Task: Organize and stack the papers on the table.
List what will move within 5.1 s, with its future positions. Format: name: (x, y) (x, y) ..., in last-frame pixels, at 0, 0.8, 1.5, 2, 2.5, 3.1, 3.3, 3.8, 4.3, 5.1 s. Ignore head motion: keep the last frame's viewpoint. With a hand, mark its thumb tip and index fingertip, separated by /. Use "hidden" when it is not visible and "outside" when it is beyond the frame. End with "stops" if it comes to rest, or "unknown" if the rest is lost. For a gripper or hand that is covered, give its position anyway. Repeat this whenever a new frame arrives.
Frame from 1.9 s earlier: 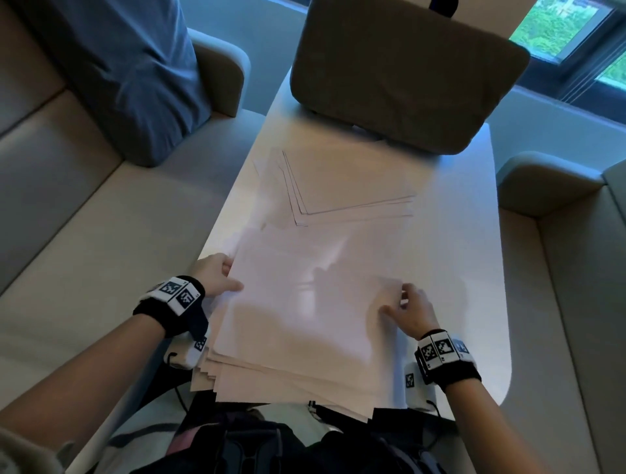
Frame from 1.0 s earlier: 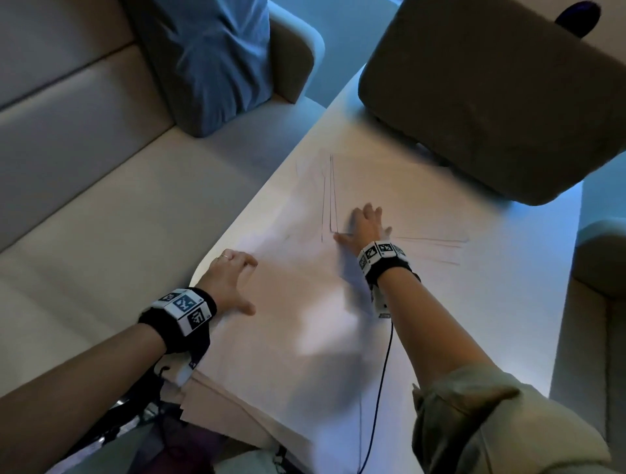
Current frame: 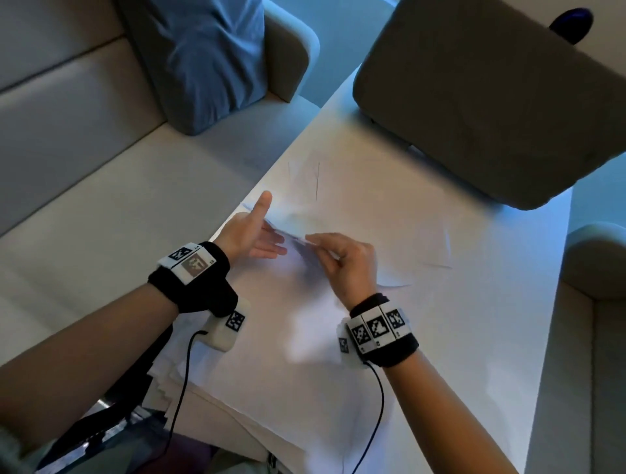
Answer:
thin bunch of white sheets: (328, 242) (327, 268) (295, 354) (291, 356) (291, 356) (291, 356) (291, 356) (291, 356) (291, 356) hidden
few white sheets: hidden hidden (349, 275) (349, 275) (362, 275) (370, 271) (377, 264) (452, 250) (316, 322) (268, 379)
left hand: (274, 195)/(281, 229) (252, 248)/(264, 241) (223, 322)/(228, 273) (243, 331)/(263, 281) (241, 332)/(261, 284) (242, 333)/(263, 281) (241, 332)/(262, 281) (263, 286)/(265, 269) (259, 287)/(265, 255) (218, 307)/(234, 257)
right hand: (312, 241)/(309, 236) (402, 275)/(403, 270) (380, 380)/(411, 347) (399, 306)/(418, 313) (396, 303)/(415, 312) (410, 285)/(419, 297) (429, 289)/(429, 294) (490, 262)/(489, 245) (319, 368)/(309, 334) (347, 335)/(355, 313)

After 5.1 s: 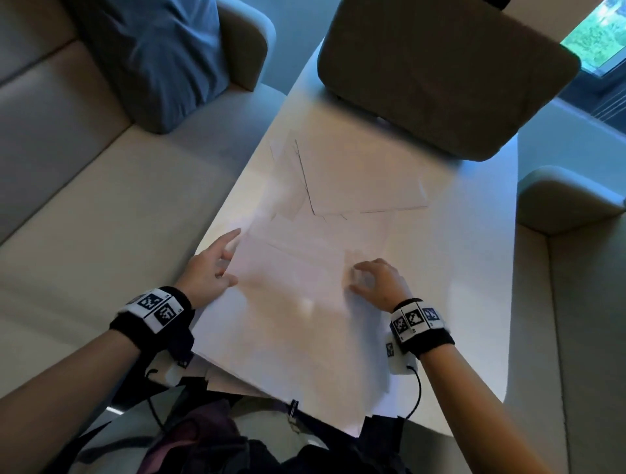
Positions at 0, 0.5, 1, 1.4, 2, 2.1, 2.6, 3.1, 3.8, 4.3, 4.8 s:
thick stack of white papers: (289, 347) (289, 347) (289, 347) (289, 347) (289, 347) (289, 347) (289, 347) (289, 347) (304, 338) (310, 328) (332, 325)
few white sheets: (293, 327) (293, 310) (293, 310) (293, 310) (293, 310) (293, 310) (293, 310) hidden hidden hidden hidden
white paper sheets: (360, 178) (360, 178) (360, 178) (360, 172) (332, 180) (319, 185) (360, 196) (323, 308) (320, 309) (318, 309) (337, 304)
left hand: (234, 279)/(241, 232) (248, 297)/(254, 255) (244, 296)/(253, 256) (244, 296)/(253, 257) (278, 230)/(256, 165) (298, 222)/(279, 158) (295, 172)/(286, 170) (252, 269)/(253, 247) (244, 300)/(213, 273) (249, 295)/(212, 270) (263, 308)/(233, 281)
right hand: (350, 286)/(354, 268) (320, 220)/(327, 205) (316, 207)/(325, 209) (321, 205)/(323, 199) (367, 171)/(346, 165) (366, 176)/(347, 169) (402, 243)/(454, 243) (390, 313)/(394, 307) (361, 335)/(373, 328) (369, 324)/(376, 314) (392, 316)/(395, 314)

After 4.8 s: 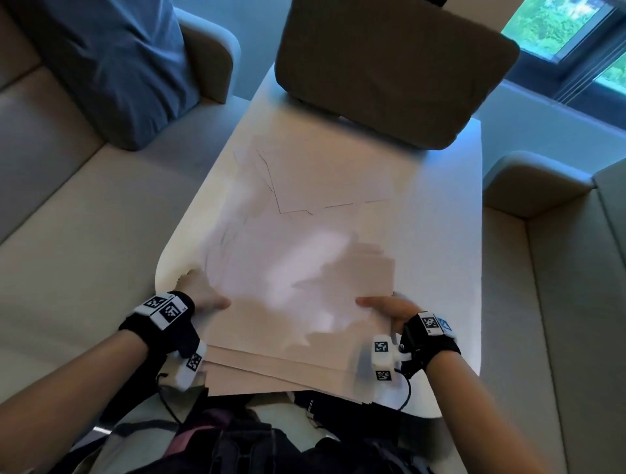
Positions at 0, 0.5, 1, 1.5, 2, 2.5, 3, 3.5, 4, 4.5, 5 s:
thick stack of white papers: (295, 315) (358, 302) (365, 303) stops
white paper sheets: (298, 293) (356, 290) (351, 288) (351, 288) (351, 288) (351, 288) (351, 288) (351, 288) (351, 288) hidden hidden
loose white sheets: hidden (288, 210) (288, 210) (307, 207) (296, 194) (330, 181) (340, 168) (356, 174) (373, 233) (349, 297) (349, 297)
small bunch of white sheets: (323, 178) (323, 178) (323, 178) (323, 178) (332, 160) (376, 154) (413, 168) stops
left hand: (230, 305)/(200, 282) (288, 280)/(272, 288) (288, 229)/(261, 218) (281, 222)/(278, 233) (275, 179)/(272, 180) (322, 140)/(306, 139) (342, 131)/(332, 125) (346, 120)/(338, 114) (310, 177)/(310, 166) (302, 232)/(298, 227) (340, 231)/(324, 208)
right hand: (358, 303)/(363, 302) (408, 281)/(419, 278) (400, 278)/(428, 272) (399, 277)/(427, 271) (403, 275)/(431, 266) (374, 206)/(390, 180) (345, 202)/(342, 190) (392, 180)/(401, 172) (440, 227)/(443, 220) (415, 278)/(430, 261) (398, 288)/(427, 268)

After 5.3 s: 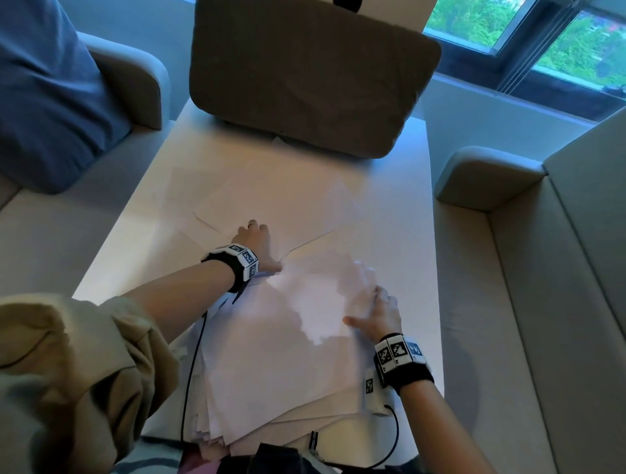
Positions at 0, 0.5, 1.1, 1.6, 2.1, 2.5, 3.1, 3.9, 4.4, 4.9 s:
small bunch of white sheets: (274, 205) (307, 200) (320, 235) (401, 186) (383, 186) (380, 192) (375, 188) (303, 132) (306, 197) (292, 322)
white paper sheet: hidden hidden (269, 204) (269, 204) (269, 204) (269, 204) (278, 208) (288, 229) (303, 220) (331, 319)
left hand: (281, 267)/(262, 237) (251, 228)/(272, 210) (309, 202)/(322, 188) (270, 270)/(276, 227) (274, 268)/(274, 233) (269, 278)/(268, 229) (256, 224)/(265, 223) (266, 200)/(274, 196) (238, 190)/(232, 164) (179, 272)/(150, 262)
right hand: (345, 318)/(378, 290) (346, 319)/(376, 289) (355, 228)/(353, 229) (416, 215)/(414, 229) (411, 219)/(418, 238) (405, 219)/(405, 236) (410, 213)/(408, 225) (355, 184)/(342, 162) (363, 223)/(351, 206) (292, 391)/(278, 363)

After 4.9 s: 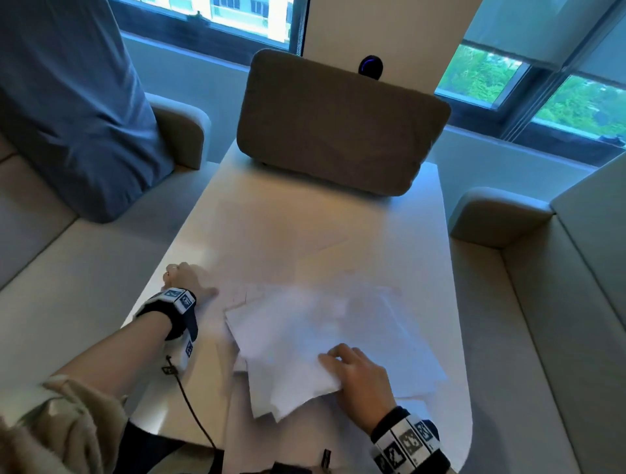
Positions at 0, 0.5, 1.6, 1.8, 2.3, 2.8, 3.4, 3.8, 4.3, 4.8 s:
thick stack of white papers: (308, 425) (308, 425) (308, 425) (308, 425) (308, 425) (308, 425) (308, 425) (308, 425) (308, 425) (316, 378)
small bunch of white sheets: (323, 342) (317, 360) (317, 360) (317, 360) (317, 360) (317, 360) hidden hidden hidden hidden
fanned bunch of white sheets: (264, 239) (264, 239) (264, 239) (270, 230) (292, 178) (344, 239) (300, 331) (265, 236) (336, 274) (314, 370)
left hand: (222, 292)/(194, 283) (241, 260)/(202, 243) (241, 245)/(217, 224) (241, 243)/(229, 221) (283, 167)/(262, 134) (297, 200)/(276, 158) (249, 277)/(247, 270) (284, 212)/(283, 210) (316, 323)/(325, 308) (248, 327)/(216, 322)
right hand: (329, 404)/(316, 375) (315, 376)/(335, 338) (323, 380)/(348, 339) (323, 380)/(348, 340) (325, 377)/(350, 338) (445, 280)/(458, 273) (427, 369)/(424, 370) (393, 366)/(416, 367) (422, 333)/(428, 324) (393, 372)/(434, 365)

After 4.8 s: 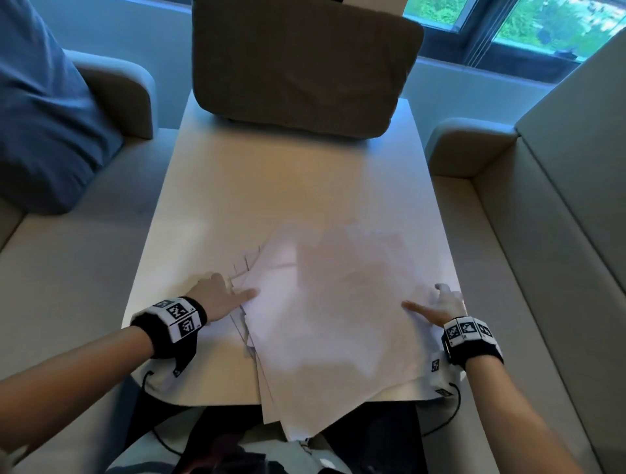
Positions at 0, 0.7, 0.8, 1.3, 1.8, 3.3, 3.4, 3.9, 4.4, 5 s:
thick stack of white papers: (333, 324) (294, 305) (280, 296) (264, 281) (261, 278) (273, 283) (273, 285) (268, 286) stops
fanned bunch of white sheets: (333, 318) (294, 302) (280, 293) (264, 278) (266, 277) (284, 266) (284, 263) (272, 232) (285, 242) (295, 260)
left hand: (259, 291)/(223, 293) (219, 287)/(205, 257) (210, 276)/(194, 251) (226, 303)/(229, 272) (258, 345)/(270, 295) (235, 275)/(235, 284) (233, 270)/(234, 272) (218, 250)/(222, 253) (226, 263)/(243, 230) (266, 294)/(267, 252)
right hand: (401, 305)/(434, 292) (341, 300)/(379, 312) (331, 299)/(377, 303) (314, 292)/(351, 274) (315, 292)/(324, 301) (348, 283)/(340, 276) (350, 285)/(343, 279) (308, 291)/(344, 274) (307, 257)/(308, 247) (336, 234)/(310, 255)

